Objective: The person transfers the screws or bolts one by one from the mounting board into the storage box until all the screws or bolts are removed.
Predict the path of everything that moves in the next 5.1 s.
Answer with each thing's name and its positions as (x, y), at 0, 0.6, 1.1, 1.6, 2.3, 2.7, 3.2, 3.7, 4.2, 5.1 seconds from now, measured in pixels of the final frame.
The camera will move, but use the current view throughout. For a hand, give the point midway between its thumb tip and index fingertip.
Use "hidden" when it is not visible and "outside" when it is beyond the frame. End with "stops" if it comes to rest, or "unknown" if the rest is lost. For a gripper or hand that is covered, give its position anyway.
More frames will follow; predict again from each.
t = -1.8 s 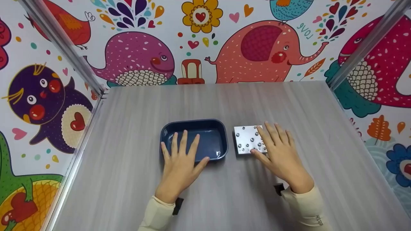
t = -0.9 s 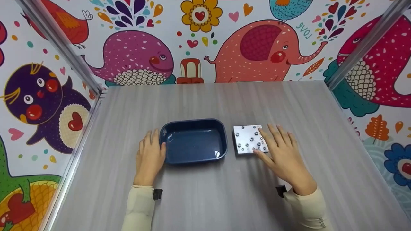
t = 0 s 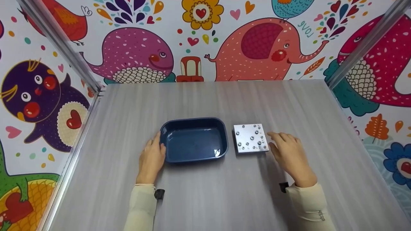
small metal screw: (265, 148) (265, 147) (265, 147) (266, 145) (246, 140) (229, 145) (222, 149) (204, 147) stops
right hand: (269, 142) (266, 150) (267, 149) (270, 146) (248, 141) (232, 145) (226, 148) (228, 149) (236, 146) (252, 138)

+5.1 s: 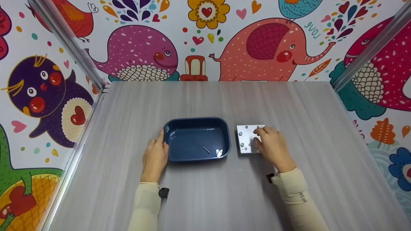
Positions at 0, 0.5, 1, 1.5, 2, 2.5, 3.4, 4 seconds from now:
small metal screw: (255, 139) (255, 139) (254, 138) (255, 137) (250, 137) (232, 138) (191, 149) (191, 149)
right hand: (255, 139) (254, 141) (255, 141) (256, 139) (250, 138) (233, 140) (230, 141) (242, 138)

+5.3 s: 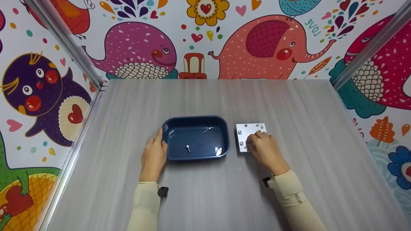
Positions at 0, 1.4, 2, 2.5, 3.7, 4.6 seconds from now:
small metal screw: (249, 142) (249, 140) (237, 138) (227, 141) hidden (220, 146)
right hand: (249, 145) (249, 142) (237, 139) (228, 143) (246, 141) (246, 150)

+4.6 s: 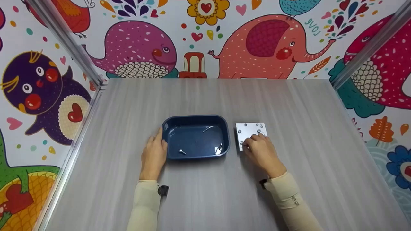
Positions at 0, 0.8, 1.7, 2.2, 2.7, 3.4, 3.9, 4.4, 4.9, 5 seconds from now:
small metal screw: (245, 146) (245, 145) (240, 140) (228, 143) (208, 151) stops
right hand: (246, 149) (248, 148) (241, 142) (230, 142) (231, 143) (252, 139) (256, 143) (255, 149) stops

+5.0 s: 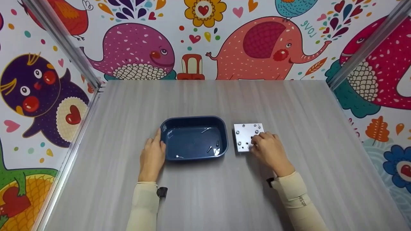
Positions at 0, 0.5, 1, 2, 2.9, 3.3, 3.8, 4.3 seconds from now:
small metal screw: (252, 145) (243, 141) (224, 143) (201, 140) stops
right hand: (253, 148) (244, 143) (227, 144) (252, 133) (261, 137) (262, 139) (262, 138) (257, 136)

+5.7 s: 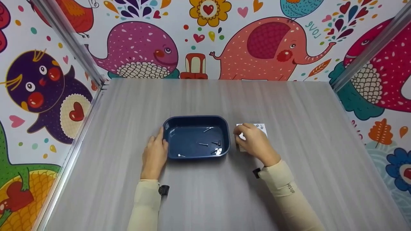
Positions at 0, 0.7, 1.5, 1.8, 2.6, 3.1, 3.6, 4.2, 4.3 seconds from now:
small metal screw: (262, 128) (262, 128) (263, 127) (264, 126) (252, 125) (228, 128) (208, 135) stops
right hand: (236, 137) (261, 127) (263, 130) (265, 128) (252, 127) (229, 129) (231, 128) (250, 118) (251, 119)

